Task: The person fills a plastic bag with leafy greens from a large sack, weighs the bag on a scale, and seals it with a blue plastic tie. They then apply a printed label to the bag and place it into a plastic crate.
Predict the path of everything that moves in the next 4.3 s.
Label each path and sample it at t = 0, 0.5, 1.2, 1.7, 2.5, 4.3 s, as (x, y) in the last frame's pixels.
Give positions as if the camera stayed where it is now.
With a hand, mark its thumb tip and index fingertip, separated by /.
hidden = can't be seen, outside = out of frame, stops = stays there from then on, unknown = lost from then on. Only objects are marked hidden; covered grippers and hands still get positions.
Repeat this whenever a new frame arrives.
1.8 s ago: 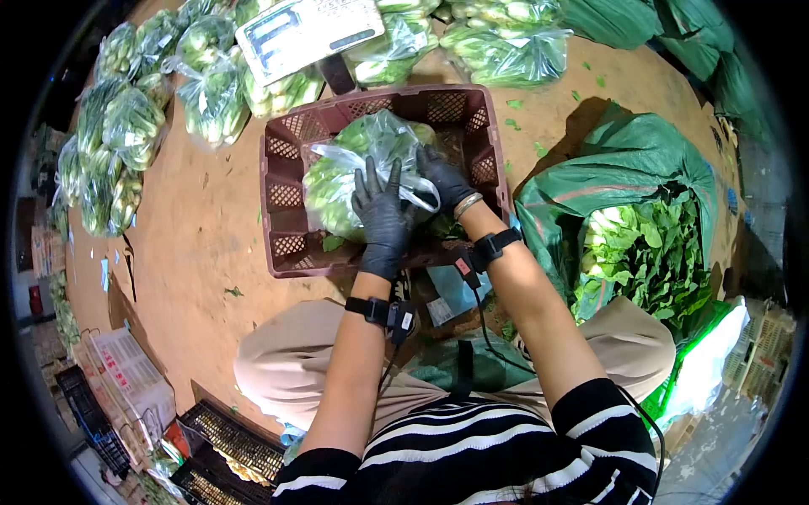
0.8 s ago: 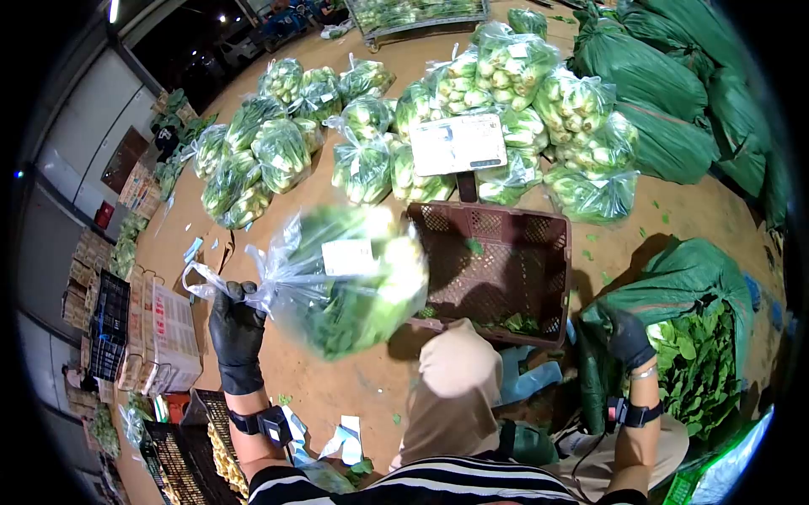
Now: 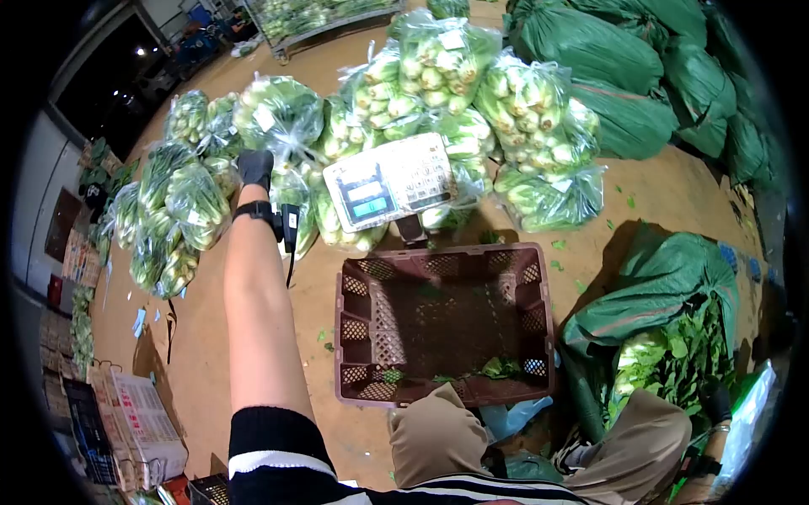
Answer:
tied, labelled clear bag of greens: (278, 116) (286, 186) stops
clear plastic bag: hidden hidden outside outside outside (628, 493)
left hand: (268, 150)/(268, 149) (339, 330)/(342, 319) (612, 469)/(618, 443) outside/(669, 497) outside (607, 480)/(604, 479)
right hand: (704, 391)/(710, 374) (635, 479)/(638, 475) outside outside outside (677, 461)/(687, 444)

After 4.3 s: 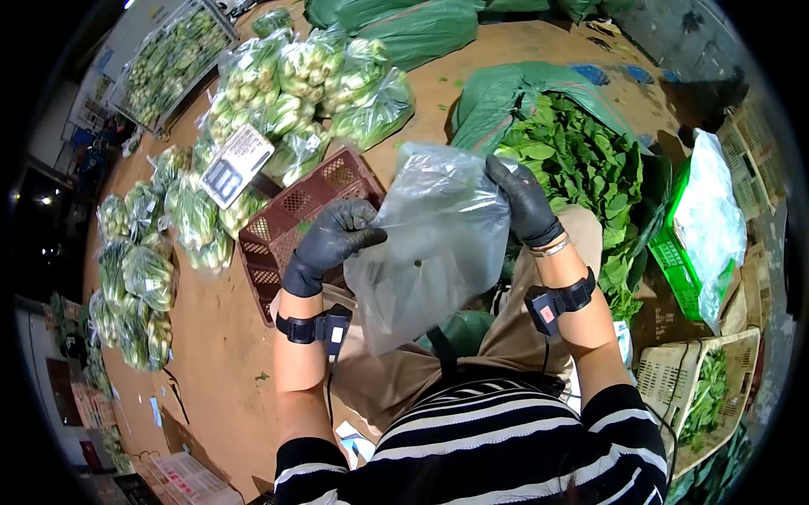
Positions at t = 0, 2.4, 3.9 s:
clear plastic bag: (430, 240) (377, 218) (359, 218)
left hand: (383, 232)/(370, 228) (291, 204)/(299, 199) (233, 215)/(225, 199)
right hand: (479, 187)/(475, 167) (478, 180)/(471, 178) (437, 150)/(428, 136)

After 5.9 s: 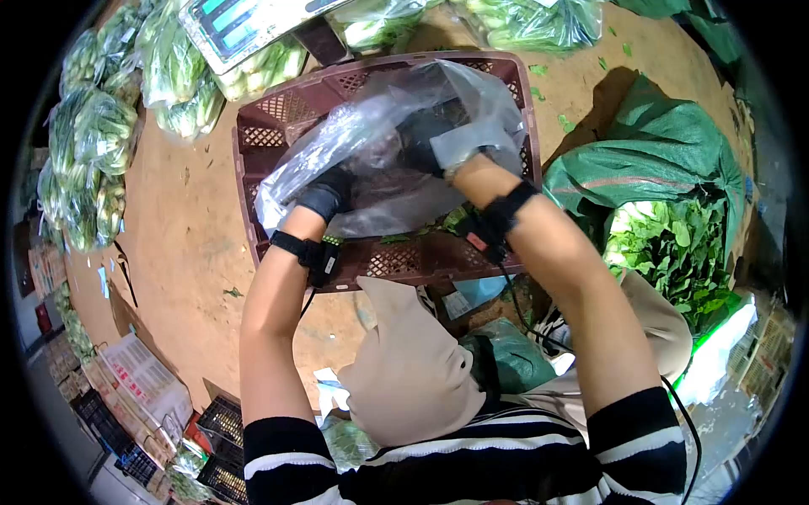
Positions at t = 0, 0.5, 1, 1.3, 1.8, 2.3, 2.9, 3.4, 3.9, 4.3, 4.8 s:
clear plastic bag: (386, 151) (419, 171) (511, 181) (536, 192) stops
bunch of leafy greens: hidden hidden hidden (647, 223) (647, 223) (649, 223) (656, 254) (649, 221) (659, 228) (639, 247) (630, 277)
left hand: (347, 178)/(342, 154) (358, 178)/(354, 146) (448, 292)/(473, 258) (677, 337)/(668, 306) (647, 224)/(651, 199) (652, 222)/(648, 188) (654, 216)/(650, 199) (644, 185)/(644, 167) (654, 221)/(648, 210) (646, 242)/(637, 243) (595, 275)/(601, 273)
right hand: (417, 132)/(428, 112) (452, 100)/(450, 87) (773, 308)/(778, 267) (683, 345)/(687, 334) (607, 248)/(608, 246) (626, 246)/(620, 238) (621, 251)/(619, 240) (636, 232)/(630, 219) (651, 245)/(645, 233) (624, 272)/(611, 259) (628, 306)/(609, 293)

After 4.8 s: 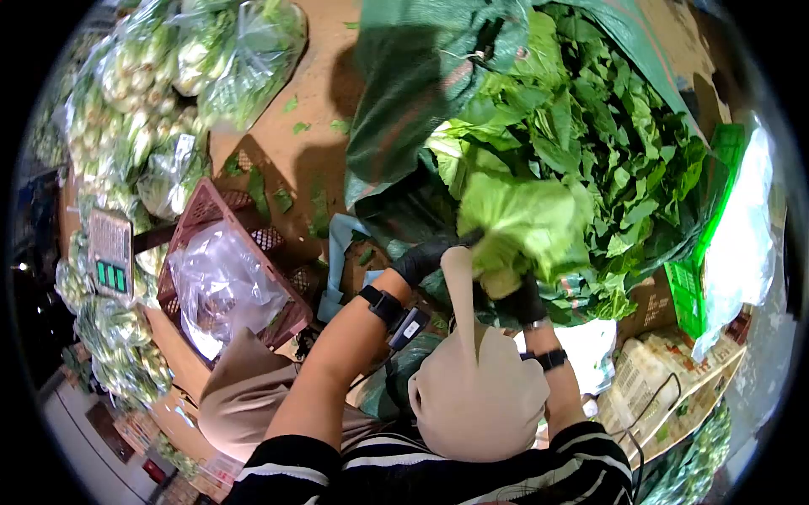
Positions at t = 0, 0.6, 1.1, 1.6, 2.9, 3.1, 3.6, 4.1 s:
clear plastic bag: (221, 288) (221, 288) (221, 288) (221, 288) (202, 310) (181, 325) (234, 285) (231, 283)
bunch of leafy greens: (521, 230) outside (193, 315) (220, 289) (232, 281) (231, 287) stops
left hand: (465, 255)/(481, 245) (119, 486)/(88, 453) (159, 337)/(166, 326) (198, 300)/(185, 273) (188, 353)/(189, 346) (178, 358)/(167, 345) (231, 318)/(212, 294) (234, 324)/(209, 298)
right hand: (528, 270)/(497, 265) (377, 405)/(316, 322) (200, 363)/(196, 345) (240, 345)/(222, 335) (213, 315)/(199, 297) (218, 319)/(198, 303) (227, 222)/(224, 206) (213, 264)/(216, 258)

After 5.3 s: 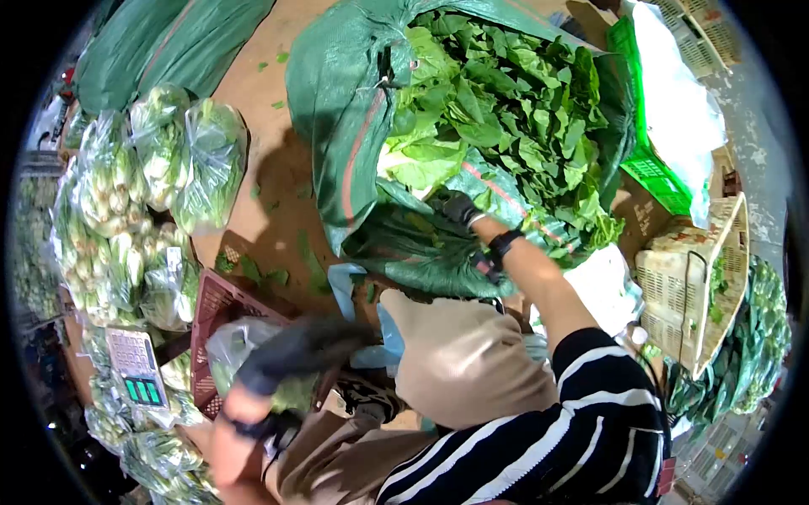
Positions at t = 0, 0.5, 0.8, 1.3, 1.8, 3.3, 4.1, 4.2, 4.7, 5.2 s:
clear plastic bag: (253, 360) (253, 360) (253, 360) (253, 360) (253, 360) (253, 360) (247, 399) (248, 400) (255, 419) (264, 374)
bunch of leafy greens: (423, 154) (416, 168) (421, 164) (421, 159) (420, 158) (294, 354) (272, 327) (271, 328) (286, 312) (286, 312)
left hand: (372, 321)/(386, 303) (358, 158)/(348, 151) (392, 159)/(358, 150) (410, 160)/(377, 157) (406, 164)/(385, 160) (287, 383)/(278, 361) (282, 367)/(291, 358) (295, 372)/(302, 365) (265, 456)/(264, 448) (267, 425)/(253, 414)
right hand: (426, 200)/(435, 190) (420, 180)/(409, 175) (412, 178)/(400, 171) (423, 167)/(410, 163) (424, 165)/(407, 171) (266, 349)/(253, 337) (257, 384)/(239, 382) (264, 386)/(242, 386) (310, 425)/(278, 416) (304, 414)/(280, 396)

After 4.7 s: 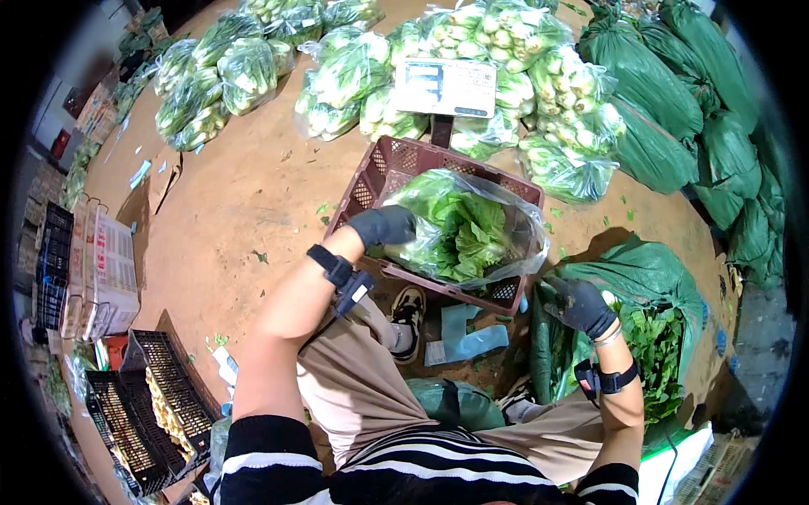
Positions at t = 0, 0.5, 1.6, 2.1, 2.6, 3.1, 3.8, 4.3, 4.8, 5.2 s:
clear plastic bag: (461, 227) (485, 237) (461, 232) (451, 221) (456, 216) (444, 220) (452, 232) (458, 232) (420, 237) (426, 236)
bunch of leafy greens: (470, 236) (470, 236) (465, 239) (464, 223) (445, 234) (466, 251) (458, 255) (463, 253) hidden hidden
left hand: (407, 228)/(409, 226) (433, 232)/(442, 218) (399, 213)/(396, 211) (382, 177)/(386, 183) (416, 201)/(419, 200) (480, 244)/(491, 210) (462, 256)/(469, 243) (462, 195)/(459, 192) (457, 209)/(455, 192) (489, 248)/(496, 240)
right hand: (545, 303)/(545, 275) (563, 300)/(566, 280) (567, 204)/(554, 200) (526, 220)/(522, 214) (423, 232)/(420, 213) (504, 227)/(496, 223) (463, 229)/(462, 223) (506, 221)/(506, 200) (493, 219)/(489, 217) (494, 245)/(483, 219)

